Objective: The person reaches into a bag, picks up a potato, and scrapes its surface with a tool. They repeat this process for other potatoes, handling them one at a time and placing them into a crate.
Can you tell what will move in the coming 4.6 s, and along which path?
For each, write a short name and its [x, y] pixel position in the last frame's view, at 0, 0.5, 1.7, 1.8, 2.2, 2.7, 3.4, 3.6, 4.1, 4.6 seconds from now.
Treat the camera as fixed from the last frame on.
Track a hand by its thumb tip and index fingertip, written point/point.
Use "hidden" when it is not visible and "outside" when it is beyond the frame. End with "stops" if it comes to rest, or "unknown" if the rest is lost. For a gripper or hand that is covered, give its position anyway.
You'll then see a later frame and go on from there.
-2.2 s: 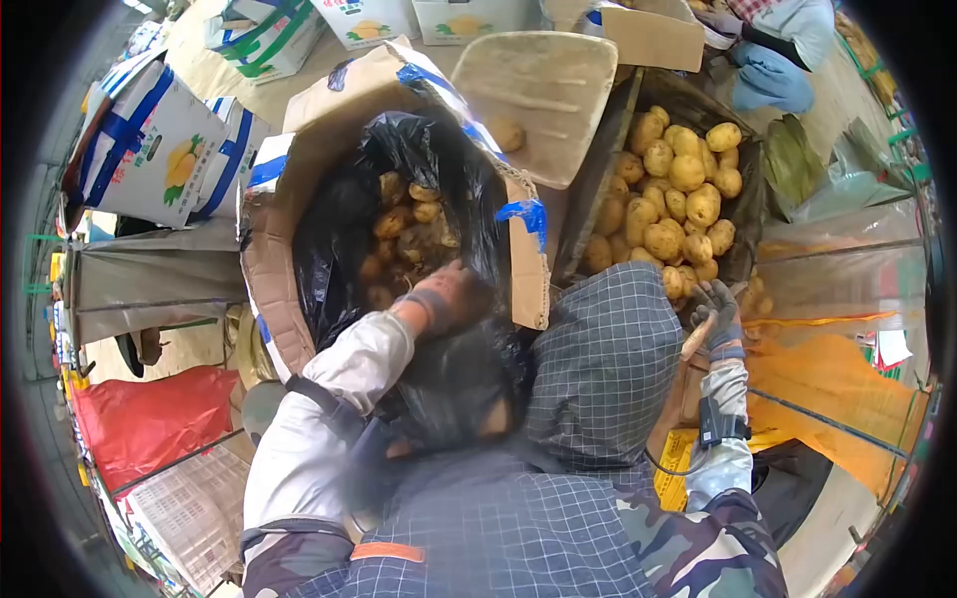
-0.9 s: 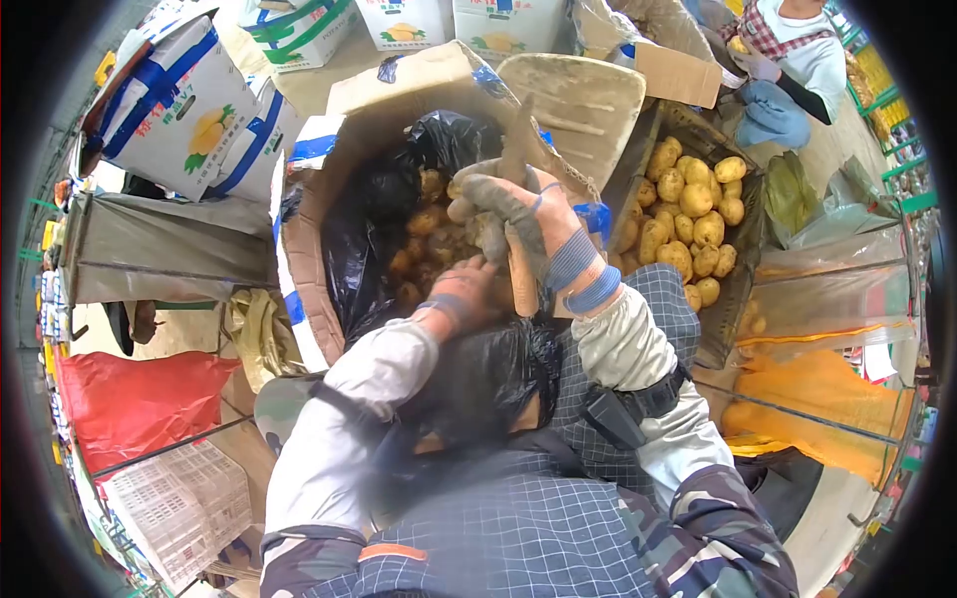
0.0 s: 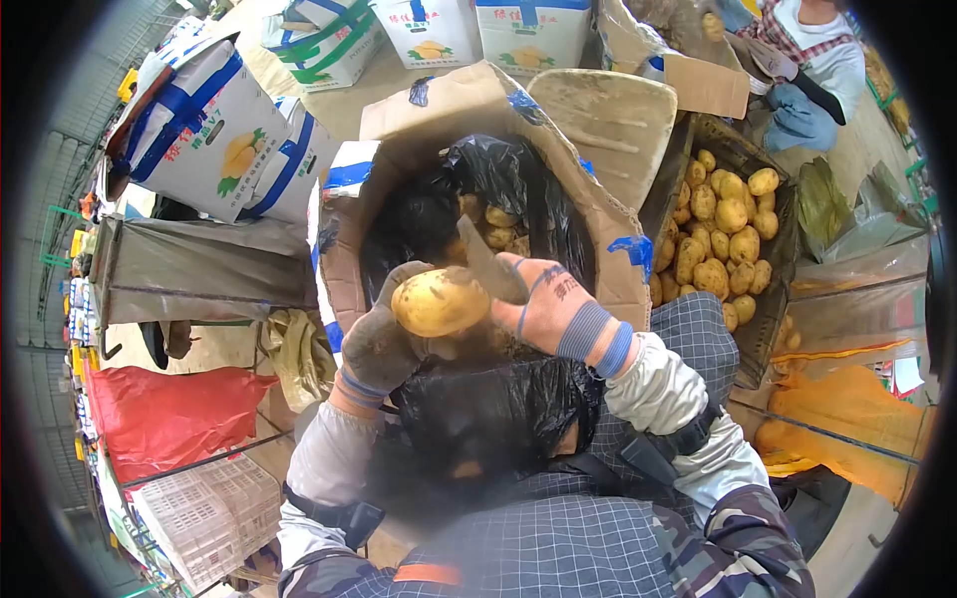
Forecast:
wooden-handled knife: [493, 269] [488, 273] [556, 252] [566, 251] [609, 241] [862, 330] [923, 359] [930, 363] [474, 295] [475, 303]
oval yellow potato: [440, 302] [419, 298] [500, 200] [512, 202] [563, 179] [909, 259] hidden hidden hidden hidden
rounded yellow potato: hidden hidden hidden hidden hidden hidden [470, 327] [464, 325] [432, 314] [437, 304]
left hand: [390, 308]/[436, 268] [405, 328]/[418, 266] [468, 286]/[472, 276] [472, 302]/[468, 278] [452, 301]/[446, 276] [452, 294]/[432, 258] [426, 296]/[476, 300] [413, 295]/[469, 299] [383, 277]/[444, 288] [396, 267]/[450, 278]
right hand: [491, 301]/[493, 263] [485, 303]/[483, 260] [515, 219]/[515, 213] [522, 222]/[522, 209] [577, 201]/[552, 188] [889, 298]/[877, 269] unknown

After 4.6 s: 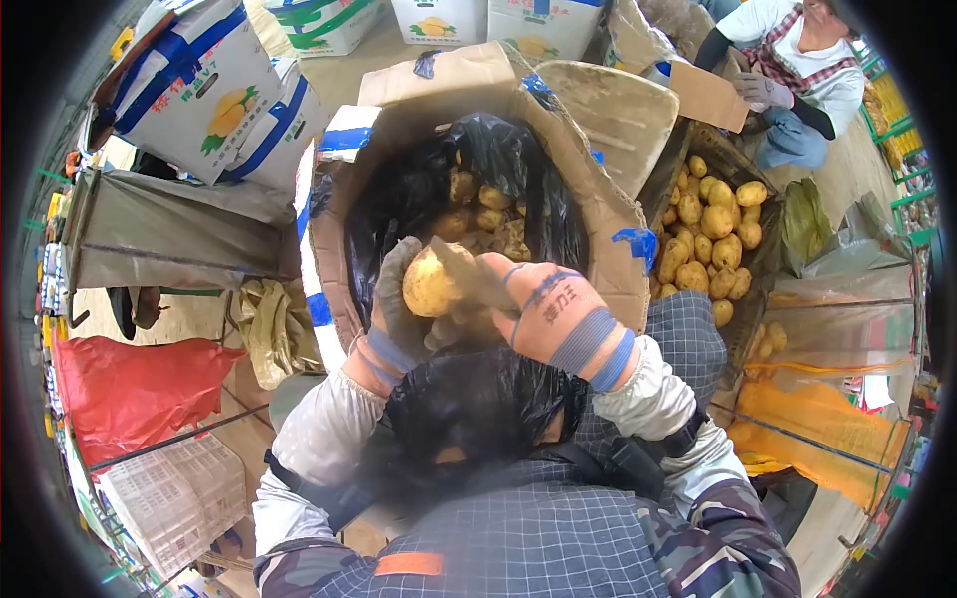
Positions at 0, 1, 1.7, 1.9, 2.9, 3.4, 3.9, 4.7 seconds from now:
wooden-handled knife: [481, 281] [469, 288] [522, 296] [574, 309] [850, 327] [837, 310] [600, 255] [613, 168]
rounded yellow potato: [438, 280] [430, 261] [465, 265] [520, 222] [902, 270] hidden hidden hidden
left hand: [398, 237]/[454, 253] [395, 239]/[448, 245] [420, 243]/[450, 228] [405, 236]/[429, 224] [484, 298]/[488, 291] [496, 319]/[490, 302] [439, 233]/[425, 178] [335, 235]/[312, 228]
right hand: [498, 304]/[491, 260] [488, 296]/[475, 272] [478, 291]/[476, 232] [565, 265]/[535, 217] [883, 305]/[887, 266] [870, 256]/[855, 234] [572, 225]/[597, 197] [605, 188]/[637, 163]

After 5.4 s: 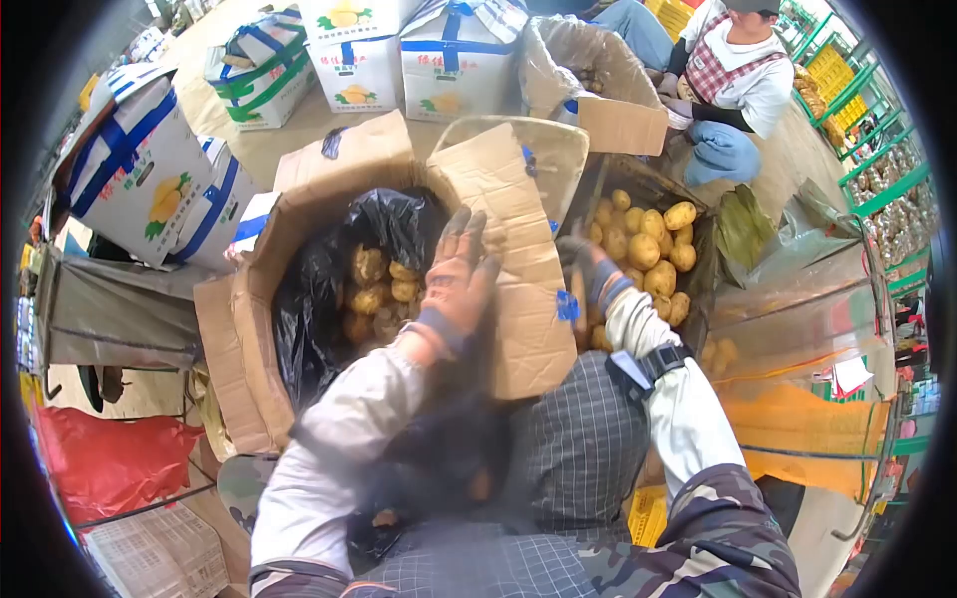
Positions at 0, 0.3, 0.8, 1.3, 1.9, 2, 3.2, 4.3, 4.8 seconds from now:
wooden-handled knife: [577, 277] [576, 271] [574, 262] [594, 253] [413, 396] [414, 408] hidden hidden [443, 254]
open cardboard box with blue tape: [381, 292] [410, 261] [419, 272] [357, 308] [365, 324] [364, 331] [365, 303] stops
black plastic liner bag: [374, 321] [374, 321] [374, 321] [374, 321] [384, 349] [386, 355] [381, 335] [388, 328] [365, 323]
beige plastic scoop tray: [531, 167] [538, 167] [532, 177] [519, 179] [506, 170] stops
left hand: [493, 263]/[480, 217] [528, 241]/[519, 194] [541, 254]/[533, 214] [543, 295]/[546, 274] [363, 458]/[359, 425] [364, 451]/[357, 425] [238, 292]/[236, 287] [242, 260]/[238, 259] [338, 299]/[294, 260]
right hand: [559, 240]/[548, 248] [528, 254]/[522, 258] [566, 207]/[570, 200] [567, 240]/[564, 233] [436, 416]/[425, 385] [437, 428]/[430, 397] [483, 158]/[506, 143] [473, 196]/[476, 192] [414, 189]/[415, 181]

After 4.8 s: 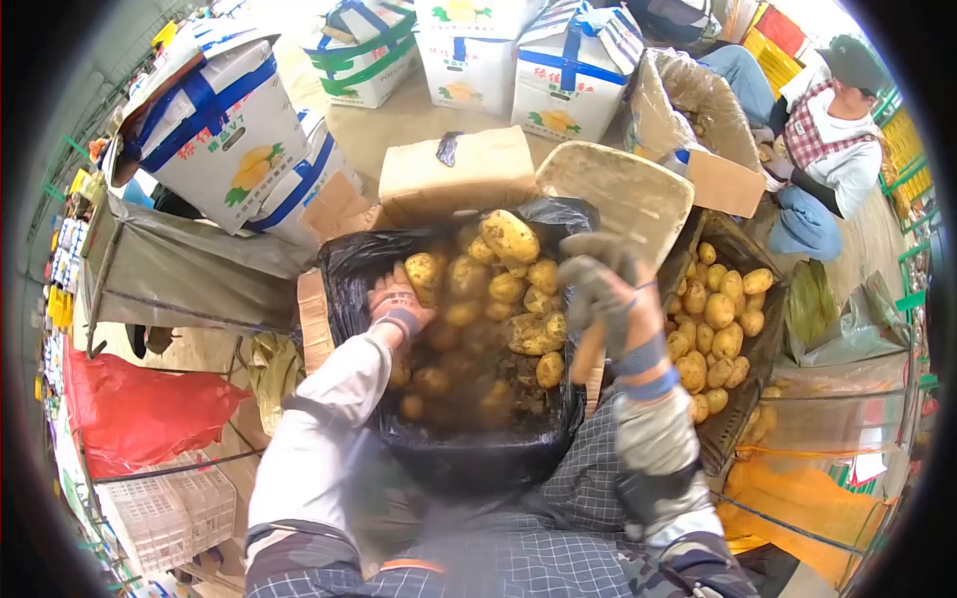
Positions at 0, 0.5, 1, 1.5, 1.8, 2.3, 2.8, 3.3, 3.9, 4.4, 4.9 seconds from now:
wooden-handled knife: [595, 329] [536, 296] [497, 329] [478, 342] [526, 301] [529, 336] [549, 385] [504, 397] [433, 398] [525, 341] [596, 333]
large yellow potato: [425, 277] [440, 293] [453, 353] [446, 342] [457, 343] [434, 333] [222, 359] [298, 398] [281, 417] [281, 417] hidden
olive-yellow sack: [275, 381] [275, 381] [275, 381] [275, 381] [275, 381] [275, 381] [275, 381] [275, 381] [279, 426] stops
left hand: [438, 313]/[394, 263] [451, 320]/[434, 275] [451, 382]/[448, 319] [455, 372]/[433, 313] [459, 381]/[439, 314] [380, 322]/[440, 305] [201, 367]/[209, 348] [284, 404]/[269, 407] [274, 473]/[265, 473] [247, 458]/[224, 440] [502, 260]/[514, 210]
right hand: [584, 262]/[575, 245] [528, 313]/[541, 286] [500, 348]/[505, 320] [487, 361]/[492, 324] [521, 317]/[533, 297] [495, 319]/[497, 308] [511, 331]/[517, 318] [470, 353]/[479, 341] [395, 360]/[406, 349] [486, 305]/[495, 295] [591, 279]/[587, 268]

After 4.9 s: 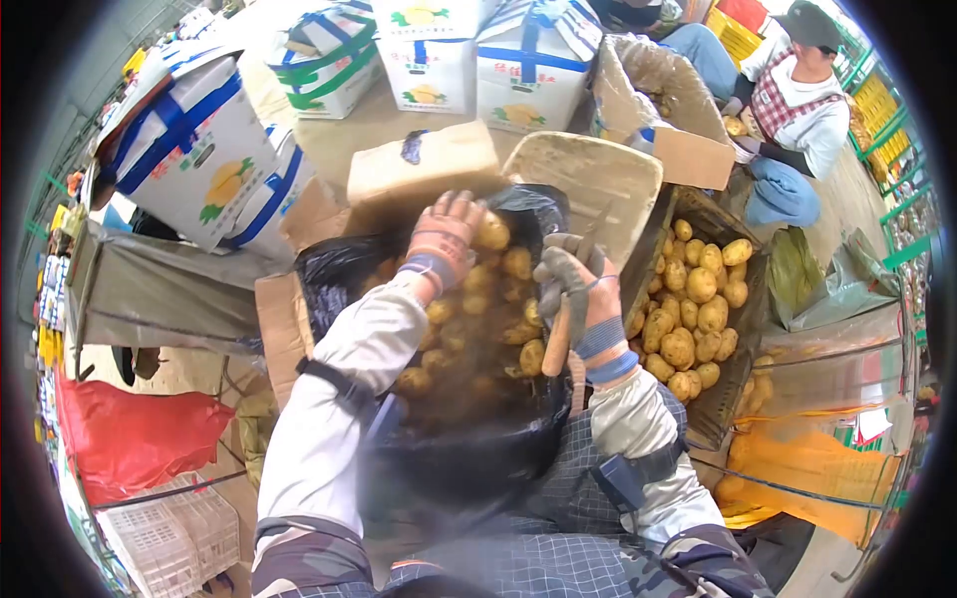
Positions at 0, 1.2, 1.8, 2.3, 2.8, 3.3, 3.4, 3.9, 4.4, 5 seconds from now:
wooden-handled knife: [568, 306] [501, 285] [455, 343] [453, 322] [471, 291] [461, 327] [462, 335] [497, 320] [487, 316] [499, 314]
long muddy potato: [483, 229] [413, 319] [428, 310] [417, 302] [416, 302] [418, 302] [419, 303] [452, 283] [434, 307] [446, 310]
left hand: [470, 248]/[478, 198] [408, 335]/[414, 299] [420, 301]/[429, 294] [412, 304]/[419, 290] [367, 291]/[419, 278] [399, 304]/[421, 280] [416, 315]/[419, 278] [415, 311]/[412, 265] [435, 348]/[426, 280] [433, 324]/[443, 285]
right hand: [556, 252]/[552, 243] [489, 308]/[501, 269] [461, 355]/[457, 318] [457, 336]/[451, 301] [447, 315]/[447, 279] [460, 342]/[460, 305] [461, 344]/[456, 311] [451, 323]/[466, 263] [490, 331]/[481, 300] [468, 326]/[473, 283]

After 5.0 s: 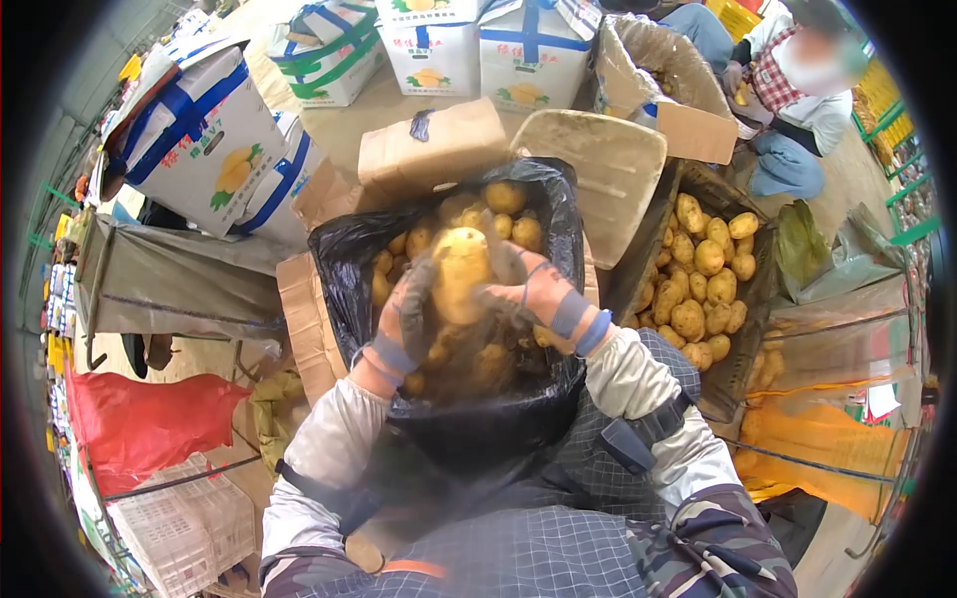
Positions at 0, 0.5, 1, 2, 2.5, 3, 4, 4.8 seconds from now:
wooden-handled knife: [513, 277] [706, 302] [684, 386] [498, 313] [480, 306] [495, 280] [502, 283] [482, 329]
long muddy potato: [461, 275] [679, 250] [658, 335] hidden hidden hidden hidden hidden
large round potato: [504, 196] [504, 196] [475, 198] [429, 311] [418, 310] [438, 295] [439, 311] [432, 293]
left hand: [451, 281]/[458, 247] [467, 286]/[456, 260] [525, 195]/[492, 182] [459, 363]/[414, 267] [436, 339]/[402, 268] [385, 308]/[418, 252] [407, 288]/[446, 287] [385, 268]/[438, 275]
right hand: [484, 288]/[487, 248] [694, 246]/[683, 248] [693, 347]/[686, 347] [503, 331]/[496, 290] [484, 320]/[479, 287] [493, 299]/[491, 270] [510, 301]/[519, 282] [481, 329]/[480, 311]

